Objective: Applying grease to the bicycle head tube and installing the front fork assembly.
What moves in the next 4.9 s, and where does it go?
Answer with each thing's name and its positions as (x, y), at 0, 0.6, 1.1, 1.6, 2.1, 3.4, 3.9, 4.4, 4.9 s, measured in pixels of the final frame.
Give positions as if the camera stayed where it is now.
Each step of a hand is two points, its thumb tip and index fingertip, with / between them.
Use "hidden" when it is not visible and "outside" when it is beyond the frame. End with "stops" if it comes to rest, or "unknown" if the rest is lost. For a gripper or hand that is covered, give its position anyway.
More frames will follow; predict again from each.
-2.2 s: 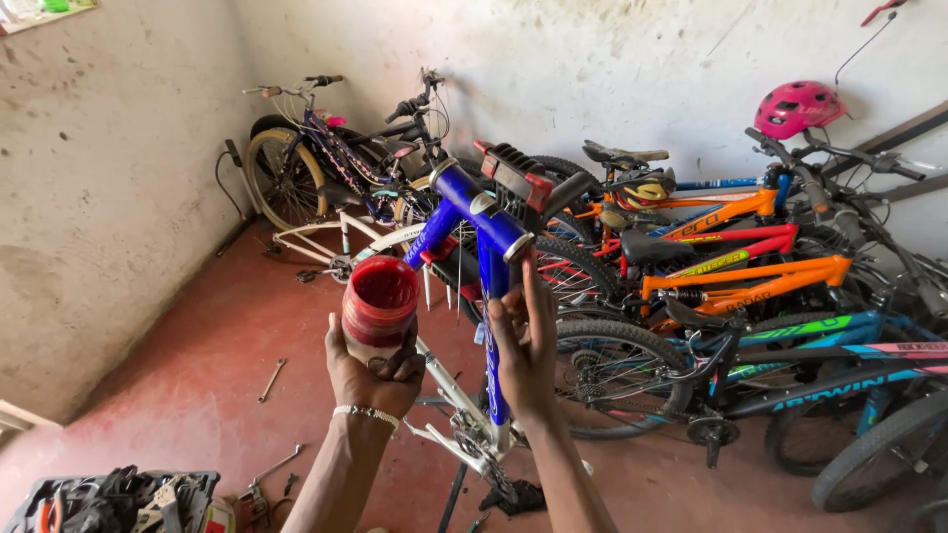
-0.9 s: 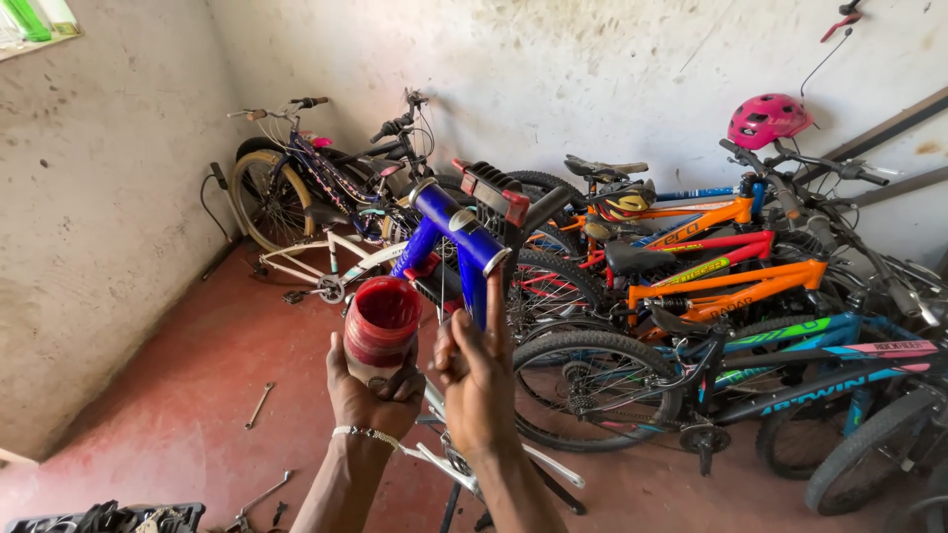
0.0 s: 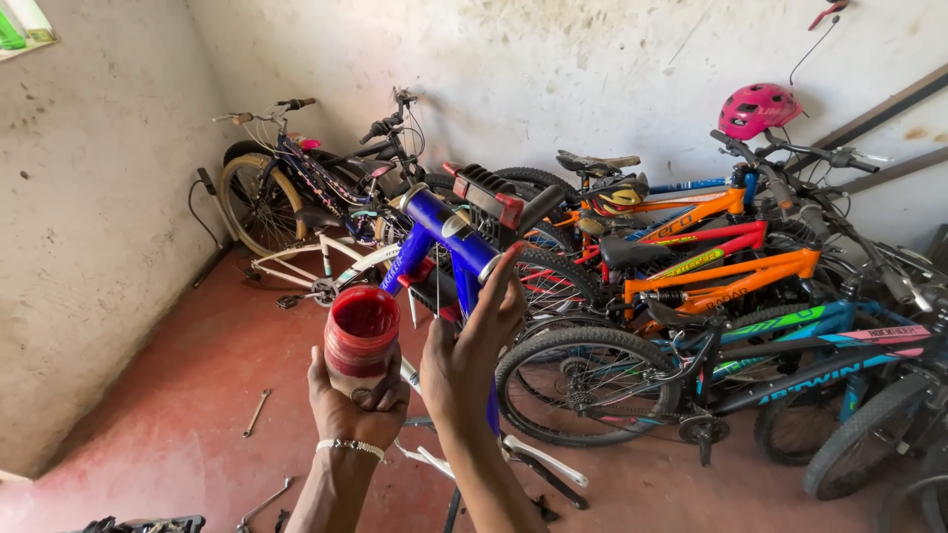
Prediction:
red grease jar: (361, 338) (362, 336) (366, 337) (374, 342) (391, 351) (359, 364) stops
left hand: (317, 346)/(373, 334) (318, 345)/(373, 335) (323, 346)/(377, 333) (323, 343)/(380, 334) (332, 333)/(373, 351) (298, 348)/(343, 352) (300, 351)/(348, 356) (300, 350)/(346, 354) (298, 350)/(344, 343)
right hand: (451, 331)/(504, 250) (444, 318)/(500, 266) (443, 324)/(497, 275) (415, 377)/(418, 331) (406, 398)/(420, 376) (473, 336)/(473, 297) (476, 311)/(477, 281) (462, 331)/(479, 281) (451, 342)/(485, 290)

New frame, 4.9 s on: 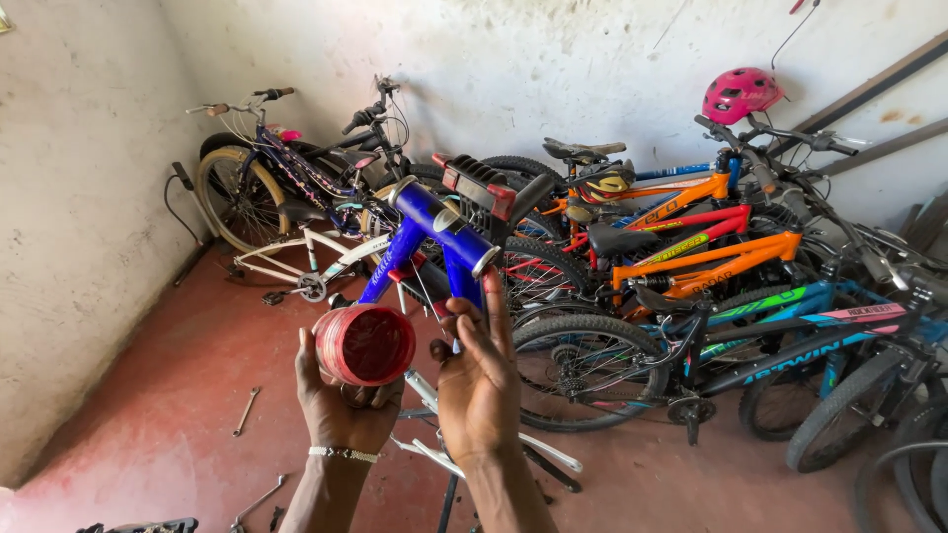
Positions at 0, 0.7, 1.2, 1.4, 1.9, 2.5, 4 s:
red grease jar: (363, 345) (346, 346) (343, 346) (343, 348) (343, 348) (349, 346) (336, 304)
left hand: (299, 332)/(346, 326) (285, 337)/(336, 328) (286, 338)/(336, 328) (288, 339)/(336, 329) (290, 339)/(334, 328) (294, 334)/(339, 328) (270, 288)/(350, 300)
right hand: (462, 323)/(493, 270) (473, 331)/(516, 274) (451, 313)/(516, 255) (442, 294)/(520, 247) (457, 322)/(516, 274) (444, 329)/(515, 281) (283, 315)/(373, 259)

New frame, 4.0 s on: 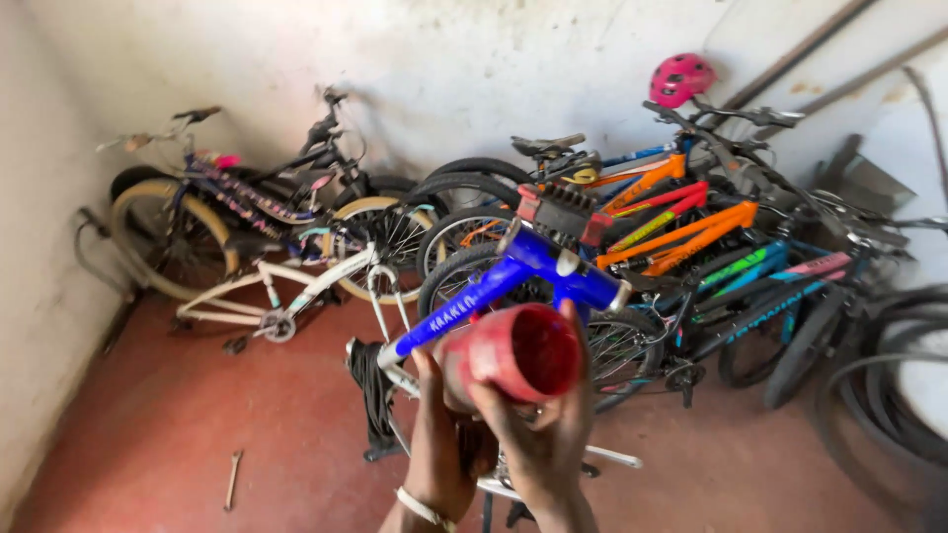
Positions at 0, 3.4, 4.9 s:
red grease jar: (508, 358) (355, 339) (338, 198)
left hand: (407, 354)/(484, 345) (354, 238)/(369, 239) (335, 168)/(364, 181)
right hand: (475, 387)/(565, 305) (335, 340)/(414, 320) (351, 193)/(366, 163)

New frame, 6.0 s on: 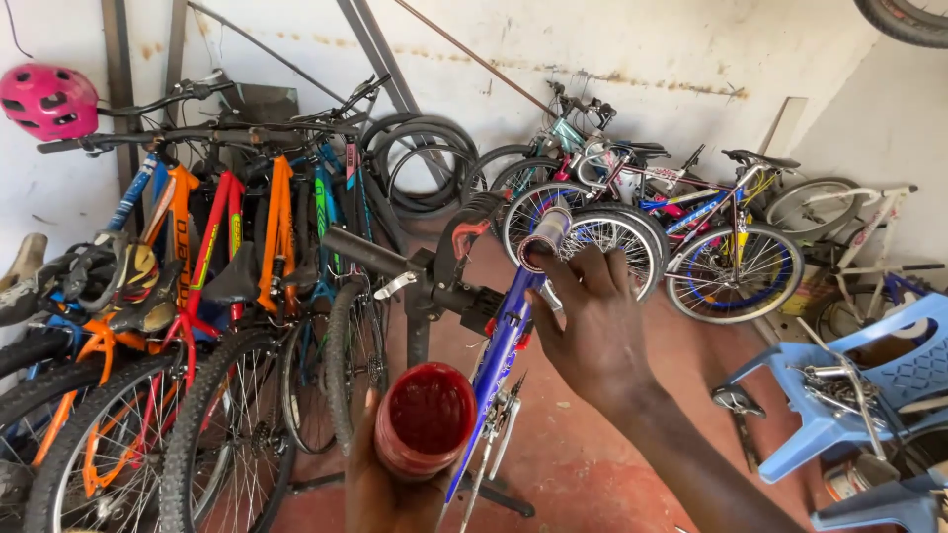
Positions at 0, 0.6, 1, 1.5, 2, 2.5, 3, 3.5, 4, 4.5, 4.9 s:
red grease jar: (424, 422) (407, 427) (409, 431) (401, 430) (387, 434) (375, 437) (369, 442) (386, 444) (452, 356) (474, 379) (458, 401)
left hand: (368, 399)/(409, 380) (356, 413)/(396, 388) (358, 415)/(393, 393) (349, 419)/(386, 396) (342, 424)/(376, 398) (327, 428)/(369, 403) (322, 431)/(354, 404) (340, 431)/(376, 403) (393, 324)/(408, 313) (417, 327)/(439, 334) (404, 371)/(428, 368)
right hand: (540, 295)/(536, 253) (531, 314)/(537, 264) (534, 313)/(542, 265) (497, 321)/(533, 256) (501, 327)/(529, 260) (517, 294)/(532, 240) (495, 321)/(492, 278) (583, 310)/(549, 252) (511, 414)/(502, 353) (540, 396)/(531, 372) (569, 320)/(555, 289)

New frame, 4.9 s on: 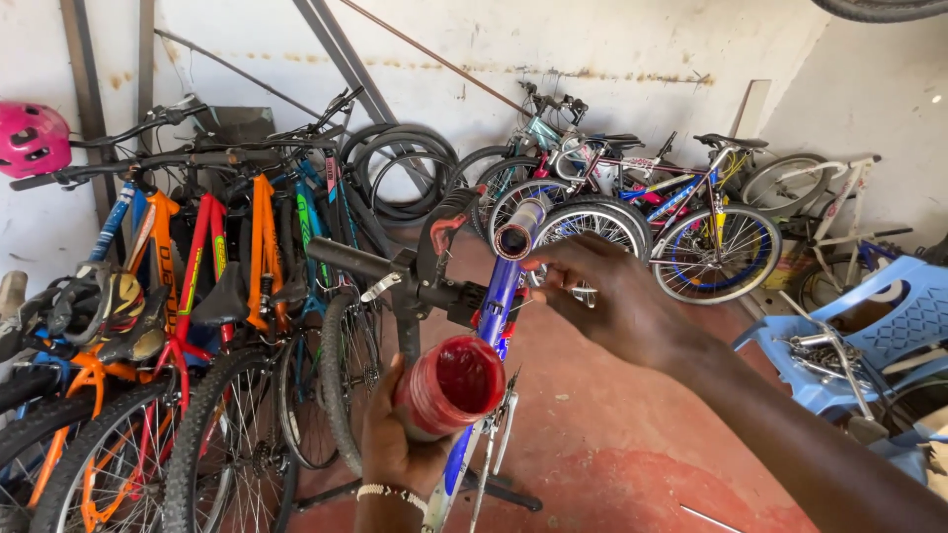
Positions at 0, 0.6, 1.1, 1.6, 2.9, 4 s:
red grease jar: (449, 388) (442, 420) (440, 422) (437, 422) (428, 431) (415, 437)
left hand: (394, 363)/(417, 359) (393, 398)/(429, 385) (388, 398)/(428, 390) (385, 398)/(427, 389) (379, 411)/(425, 396) (369, 424)/(414, 401)
right hand: (545, 298)/(530, 269) (532, 295)/(511, 247) (514, 312)/(495, 261) (501, 296)/(486, 246) (525, 262)/(503, 234) (536, 289)/(516, 236)

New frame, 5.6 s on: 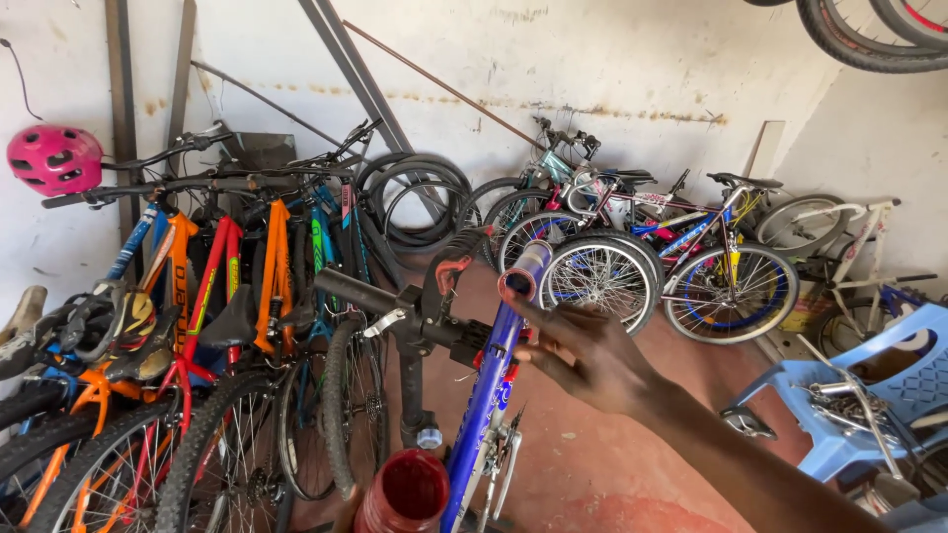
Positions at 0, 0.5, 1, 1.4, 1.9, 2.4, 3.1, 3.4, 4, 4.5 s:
red grease jar: hidden hidden (475, 480) (621, 421) (681, 407) (683, 394) (674, 377) (669, 386) (685, 385) (677, 402)
right hand: (521, 351)/(506, 297) (513, 328)/(504, 274) (648, 325)/(550, 312) (653, 454)/(656, 405) (750, 424)/(757, 411) (742, 434)/(734, 388) (760, 460)/(742, 381) (752, 495)/(708, 425) (795, 419)/(758, 394) (723, 466)/(730, 427)

